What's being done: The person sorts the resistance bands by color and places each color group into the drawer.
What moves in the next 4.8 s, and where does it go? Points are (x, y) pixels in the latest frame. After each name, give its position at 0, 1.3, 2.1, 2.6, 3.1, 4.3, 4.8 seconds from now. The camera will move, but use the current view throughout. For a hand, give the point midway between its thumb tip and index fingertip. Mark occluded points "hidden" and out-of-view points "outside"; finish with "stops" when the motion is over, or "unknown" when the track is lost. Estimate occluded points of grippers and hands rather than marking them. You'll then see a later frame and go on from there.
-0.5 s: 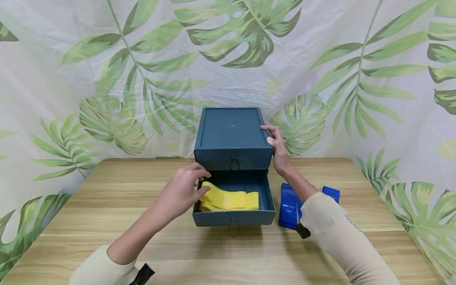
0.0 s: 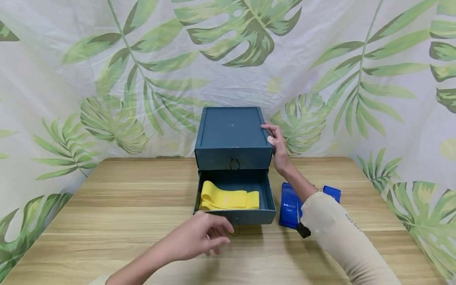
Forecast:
teal drawer with ring pull: (234, 205) (234, 178) stops
left hand: (224, 238) (225, 195) (202, 165) (194, 135) stops
right hand: (256, 133) (256, 133) (257, 133) (257, 133) (256, 133) (233, 201) (225, 201)

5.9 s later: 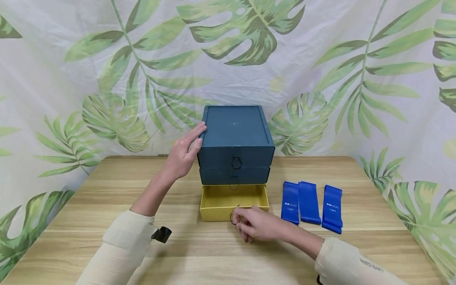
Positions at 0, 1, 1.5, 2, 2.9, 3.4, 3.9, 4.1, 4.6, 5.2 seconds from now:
blue resistance band: (291, 203) (291, 203) (291, 203) (291, 203) (291, 206) (290, 203) (286, 194) (285, 191) (284, 181) (277, 184)
right hand: (227, 225) (228, 243) (258, 213) (279, 186) (281, 185) (282, 183) (284, 176) (284, 174) (280, 169) (274, 169)

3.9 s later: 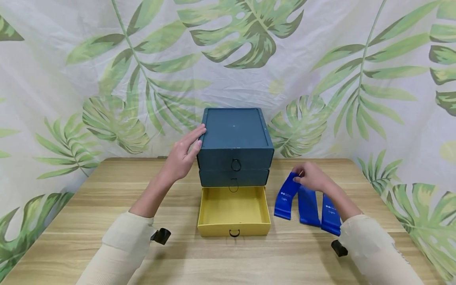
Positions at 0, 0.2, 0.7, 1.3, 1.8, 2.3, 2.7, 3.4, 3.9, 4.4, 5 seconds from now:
blue resistance band: (286, 196) (285, 192) (283, 183) (276, 185) (253, 191) (222, 197) (222, 208) (238, 214) stops
right hand: (284, 178) (283, 176) (279, 170) (273, 171) (249, 174) (215, 185) (217, 196) (243, 204) (249, 202) (268, 185) (288, 178)

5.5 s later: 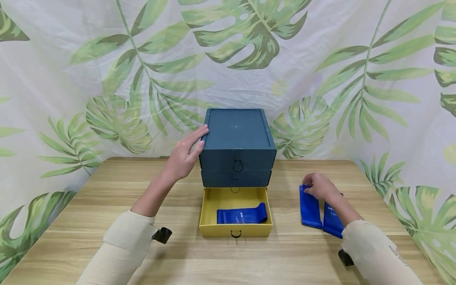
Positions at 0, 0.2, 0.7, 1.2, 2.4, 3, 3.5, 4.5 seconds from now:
blue resistance band: (310, 207) (310, 207) (309, 206) (303, 198) (284, 189) (282, 188) (267, 192) (227, 195)
right hand: (295, 187) (295, 188) (297, 186) (289, 178) (274, 170) (270, 168) (256, 169) (218, 182)

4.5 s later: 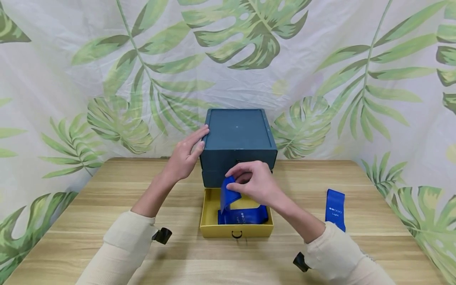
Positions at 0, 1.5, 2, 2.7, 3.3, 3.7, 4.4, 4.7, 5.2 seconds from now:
blue resistance band: (228, 196) (239, 215) stops
blue resistance band: (335, 210) (335, 210) (335, 210) (335, 210) (335, 210) (333, 213) (312, 207) (300, 202) (290, 193)
right hand: (218, 182) (243, 205) (263, 194) (306, 182) (327, 191) (324, 193) (302, 185) (295, 183) (287, 175)

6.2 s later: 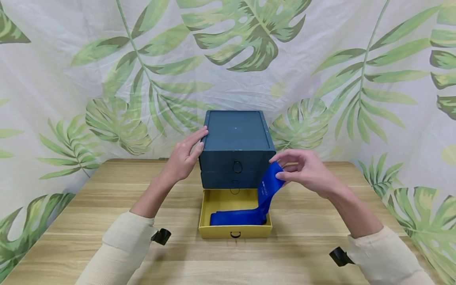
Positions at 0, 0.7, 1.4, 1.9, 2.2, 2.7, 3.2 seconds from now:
blue resistance band: (269, 187) (226, 200) (230, 215) (235, 217) stops
right hand: (264, 169) (216, 189) (228, 204) (240, 207) (241, 206) (227, 238) (226, 238)

